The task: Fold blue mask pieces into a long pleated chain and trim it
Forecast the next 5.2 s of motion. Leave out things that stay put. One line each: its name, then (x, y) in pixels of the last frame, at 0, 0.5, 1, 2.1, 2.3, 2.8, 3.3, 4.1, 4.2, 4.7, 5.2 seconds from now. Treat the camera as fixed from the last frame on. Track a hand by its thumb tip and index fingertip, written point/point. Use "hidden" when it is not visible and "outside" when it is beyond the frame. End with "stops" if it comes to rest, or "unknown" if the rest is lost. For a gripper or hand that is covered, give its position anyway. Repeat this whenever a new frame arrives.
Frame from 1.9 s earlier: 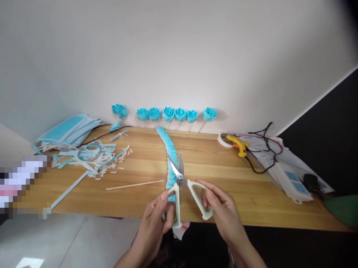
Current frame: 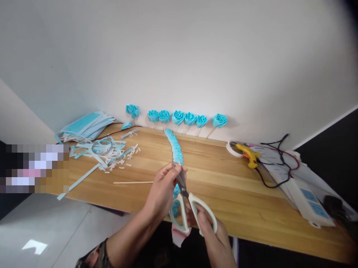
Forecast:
white-handled scissors: (187, 201) (187, 201) (224, 181) (205, 191) (249, 189) (258, 192) (256, 191) (189, 157) (187, 158) (189, 156) (191, 158)
left hand: (182, 165)/(184, 172) (182, 162)/(184, 176) (161, 146)/(161, 143) (176, 148)/(173, 152) (159, 135)/(158, 140) (153, 136)/(154, 133) (158, 138)/(160, 137) (173, 147)/(177, 143) (174, 148)/(174, 149) (162, 135)/(167, 140) (171, 148)/(172, 150)
right hand: (198, 209)/(185, 203) (198, 213)/(186, 202) (232, 190)/(218, 189) (218, 192)/(208, 193) (253, 188)/(251, 183) (287, 185)/(285, 183) (253, 194)/(255, 187) (202, 152)/(179, 158) (199, 153)/(177, 159) (190, 163)/(184, 150) (193, 162)/(187, 152)

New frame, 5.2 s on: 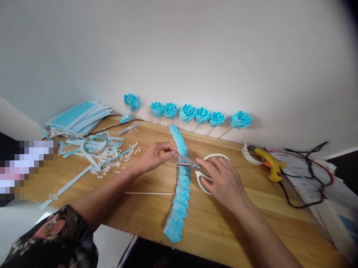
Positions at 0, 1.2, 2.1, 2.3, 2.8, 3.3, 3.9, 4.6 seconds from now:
left hand: (177, 153)/(177, 155) (172, 157)/(172, 161) (171, 165)/(178, 168) (174, 164)/(177, 167) (169, 166)/(177, 168) (172, 165)/(178, 168) (161, 150)/(164, 153) (176, 160)/(176, 164)

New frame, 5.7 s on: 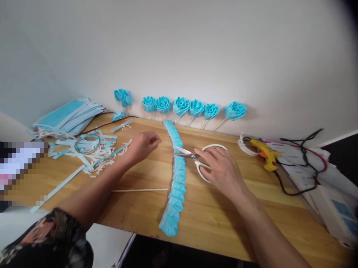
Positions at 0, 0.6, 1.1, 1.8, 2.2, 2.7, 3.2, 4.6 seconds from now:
white-handled scissors: (200, 159) (210, 161) (199, 172) (196, 174) (194, 177) (195, 175) stops
left hand: (159, 142)/(158, 146) (157, 137)/(148, 144) (176, 154)/(176, 152) (172, 148)/(178, 138) (177, 155)/(173, 149) (172, 151)/(173, 150) (173, 155)/(172, 152) (169, 150)/(172, 152)
right hand: (201, 163)/(193, 151) (213, 155)/(198, 157) (200, 170)/(184, 168) (195, 170)/(182, 171) (191, 173)/(180, 172) (192, 171)/(183, 172) (189, 173)/(180, 172) (188, 171)/(183, 173)

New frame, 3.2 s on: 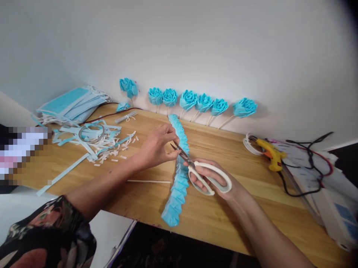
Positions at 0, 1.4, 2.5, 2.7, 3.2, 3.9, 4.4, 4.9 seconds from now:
left hand: (178, 149)/(178, 146) (174, 144)/(177, 145) (166, 136)/(174, 133) (159, 134)/(162, 139) (177, 136)/(179, 137) (182, 143)/(174, 148) (187, 154)/(186, 144) (181, 142)/(175, 149)
right hand: (195, 167)/(185, 166) (193, 166)/(187, 167) (199, 161)/(189, 162) (202, 161)/(191, 162) (200, 163)/(188, 162) (196, 168)/(183, 165) (197, 165)/(184, 163) (198, 164)/(184, 162)

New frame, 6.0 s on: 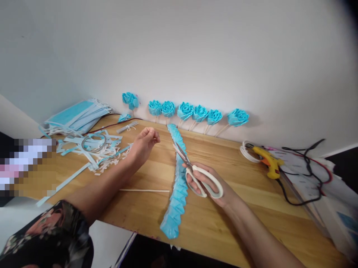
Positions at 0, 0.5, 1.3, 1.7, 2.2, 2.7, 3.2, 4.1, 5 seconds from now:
white-handled scissors: (195, 173) (194, 164) (198, 172) (196, 174) (195, 174) (195, 175) (195, 172) (276, 199) (279, 205)
left hand: (158, 130)/(155, 137) (166, 138)/(164, 140) (177, 151)/(179, 152) (178, 152)/(175, 154) (175, 145)/(176, 147) (178, 151)/(174, 152) (162, 139)/(160, 141) unknown
right hand: (189, 172)/(182, 167) (194, 169)/(191, 154) (198, 168)/(183, 165) (196, 172)/(183, 168) (195, 172)/(182, 169) (193, 174)/(181, 170) (198, 171)/(185, 166) (282, 204)/(282, 202) (207, 160)/(202, 156)

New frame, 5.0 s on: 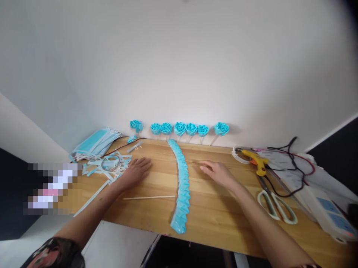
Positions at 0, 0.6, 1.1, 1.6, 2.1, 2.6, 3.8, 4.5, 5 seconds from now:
small blue mask pieces: (132, 139) (132, 139) (132, 137) (123, 138) (178, 152) (189, 162) (192, 167) (189, 168) (191, 165)
left hand: (146, 172)/(151, 165) (132, 144)/(129, 137) (130, 139)/(131, 136) (121, 137)/(123, 137) (171, 151)/(174, 149) (184, 153)/(185, 149) (190, 163)/(189, 155) (193, 164)/(191, 155) (189, 161)/(189, 161)
right hand: (203, 167)/(199, 164) (206, 166)/(203, 167) (206, 167)/(203, 168) (207, 167)/(204, 167) (193, 155)/(187, 149) (196, 159)/(194, 151) (203, 161)/(200, 158) (196, 166)/(193, 162) (198, 162)/(195, 159)

